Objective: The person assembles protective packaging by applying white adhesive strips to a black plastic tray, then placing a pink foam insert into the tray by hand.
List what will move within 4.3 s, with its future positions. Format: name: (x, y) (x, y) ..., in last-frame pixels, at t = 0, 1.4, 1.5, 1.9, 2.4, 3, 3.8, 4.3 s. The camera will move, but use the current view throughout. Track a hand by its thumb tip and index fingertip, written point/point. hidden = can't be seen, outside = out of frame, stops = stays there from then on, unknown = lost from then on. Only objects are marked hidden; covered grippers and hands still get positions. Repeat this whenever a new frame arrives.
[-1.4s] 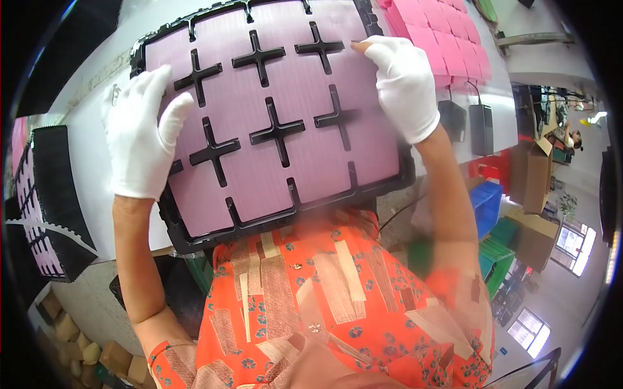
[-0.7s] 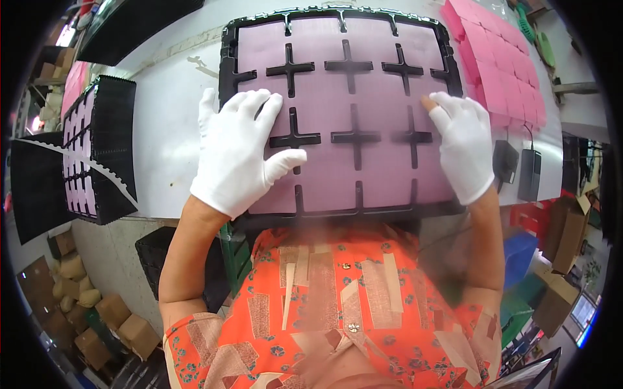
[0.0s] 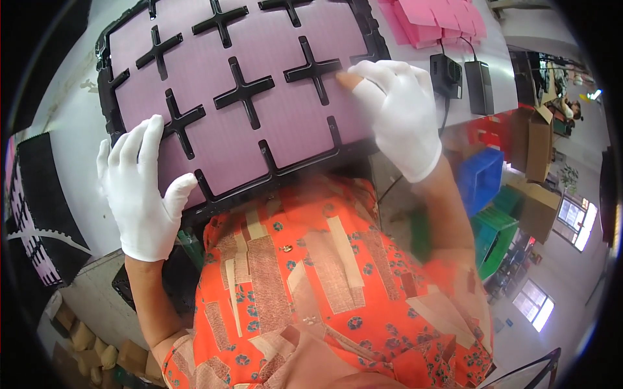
left hand: (200, 177)/(158, 121) (235, 237)/(184, 196) (226, 236)/(176, 198) (265, 230)/(203, 165) (244, 216)/(172, 161) (217, 213)/(153, 169) (211, 210)/(150, 166) (224, 219)/(154, 167)
right hand: (365, 97)/(347, 78) (359, 157)/(368, 98) (355, 157)/(361, 96) (372, 150)/(385, 99) (382, 153)/(394, 110) (340, 147)/(362, 94) (323, 162)/(342, 104) (329, 151)/(351, 91)

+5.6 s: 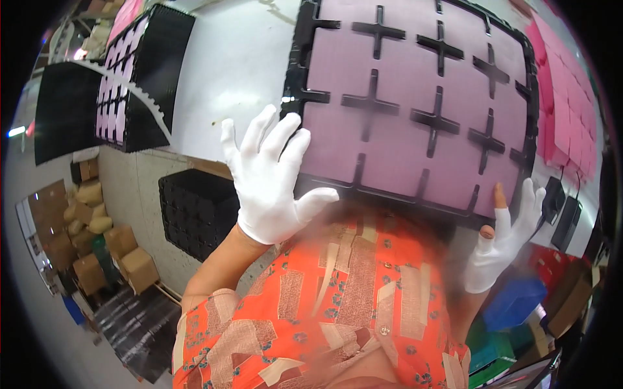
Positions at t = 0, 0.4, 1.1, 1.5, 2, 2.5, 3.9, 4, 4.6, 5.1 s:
black plastic tray with pink foam insert: (421, 92) (421, 92) (421, 92) (421, 92) (423, 86) (442, 87) (112, 99) stops
long white notched adhesive strip: (134, 89) (134, 89) (134, 89) (134, 89) (134, 89) (134, 89) (65, 79) (64, 78) (106, 91) (108, 102)
left hand: (339, 190)/(301, 135) (343, 213)/(319, 147) (339, 210)/(312, 130) (286, 210)/(275, 134) (241, 127)/(267, 100) (273, 125)/(291, 98) (132, 124)/(107, 129) (132, 125)/(109, 129) (139, 121)/(125, 124) (140, 135)/(127, 138)
right hand: (481, 222)/(504, 182) (478, 221)/(497, 185) (458, 211)/(487, 183) (512, 221)/(519, 205) (522, 193)/(522, 186) (571, 178)/(554, 154) (133, 59)/(150, 68) (133, 71)/(158, 81) (211, 115)/(245, 126) (275, 178)/(288, 183)

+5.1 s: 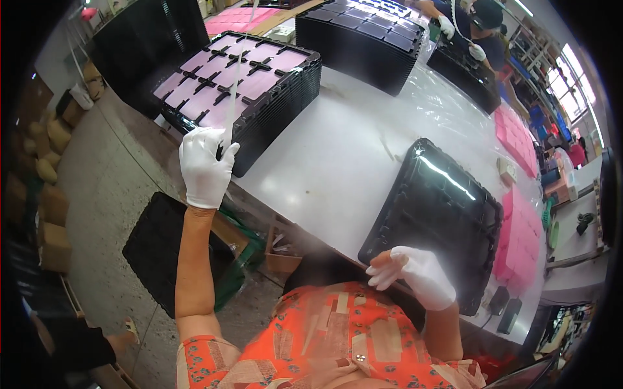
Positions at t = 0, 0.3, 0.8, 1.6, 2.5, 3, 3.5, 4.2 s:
long white notched adhesive strip: (236, 88) (237, 49) (321, 95) (331, 146) (347, 182) (358, 190) (367, 195) (365, 195)
left hand: (233, 145)/(227, 136) (234, 149)/(225, 132) (309, 165)/(281, 140) (324, 211)/(314, 190) (361, 273)/(358, 258) (381, 225)/(372, 226) (378, 234)/(372, 234) (369, 225)/(366, 227)
right hand: (398, 255)/(376, 264) (375, 271)/(356, 288) (400, 233)/(381, 227) (385, 243)/(379, 225) (363, 268)/(362, 251) (371, 268)/(369, 262) (377, 258)/(378, 256) (398, 274)/(400, 272)

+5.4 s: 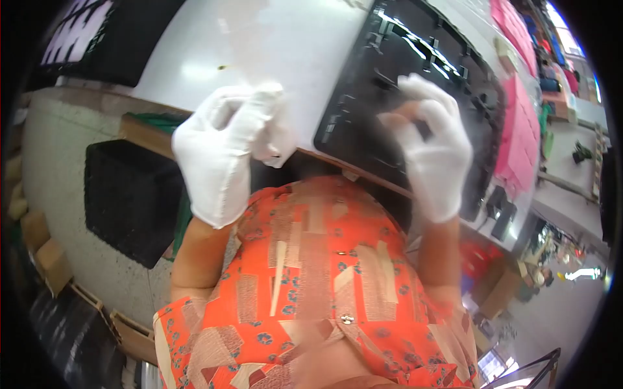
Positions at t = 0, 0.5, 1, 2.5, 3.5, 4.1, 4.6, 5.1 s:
long white notched adhesive strip: (255, 49) (198, 72) (242, 64) (294, 51) (343, 54) (340, 55) (339, 52) (345, 77)
left hand: (270, 90)/(271, 100) (216, 108)/(222, 123) (243, 108)/(242, 108) (354, 113)/(346, 99) (362, 107)/(346, 114) (359, 101)/(343, 111) (360, 102)/(344, 109) (318, 86)/(298, 79)
right hand: (388, 121)/(398, 116) (301, 141)/(293, 123) (266, 168)/(272, 95) (384, 153)/(383, 150) (388, 114)/(408, 127) (383, 109)/(409, 112) (390, 117)/(411, 121) (362, 175)/(363, 156)

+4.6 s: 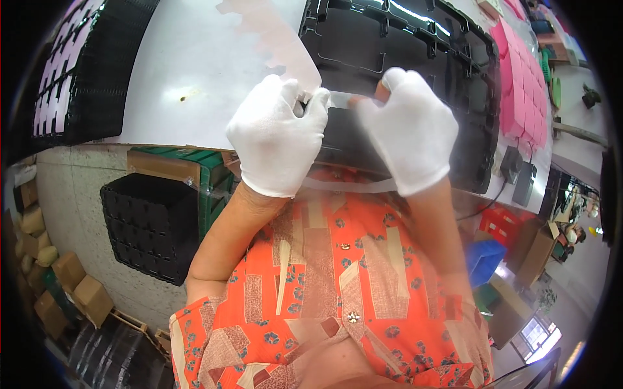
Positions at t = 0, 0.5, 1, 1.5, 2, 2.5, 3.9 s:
long white notched adhesive strip: (282, 49) (286, 75) (231, 88) (246, 71) (247, 59) (206, 49) (203, 35)
small white adhesive tab: hidden hidden hidden hidden (334, 177) outside outside
left hand: (318, 94)/(301, 107) (262, 94)/(245, 91) (225, 111)/(254, 101) (284, 127)/(288, 116) (287, 104)/(288, 103) (261, 96)/(268, 103) (263, 94)/(272, 93)
right hand: (361, 99)/(384, 99) (334, 172)/(325, 154) (300, 186)/(306, 162) (310, 152)/(320, 143) (355, 182)/(341, 172) outside outside

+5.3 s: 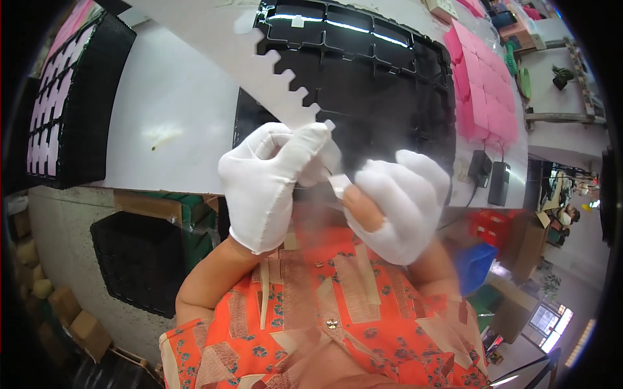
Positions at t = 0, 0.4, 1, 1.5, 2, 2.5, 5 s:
long white notched adhesive strip: (258, 73) (191, 113) (178, 123) (177, 121) (183, 101) (229, 99) (113, 120)
small white adhesive tab: (339, 184) (444, 64) (424, 67) (421, 66) (419, 64) (425, 60) hidden
left hand: (321, 133)/(316, 146) (288, 145)/(294, 155) (291, 139)/(292, 146) (300, 141)/(300, 149) (303, 132)/(301, 142) (324, 159)/(329, 148) (84, 149)/(69, 149)
right hand: (350, 185)/(352, 181) (447, 65)/(448, 64) (429, 63)/(430, 59) (422, 60)/(431, 50) (417, 62)/(436, 56) (414, 99)/(420, 87) (429, 159)/(435, 157)

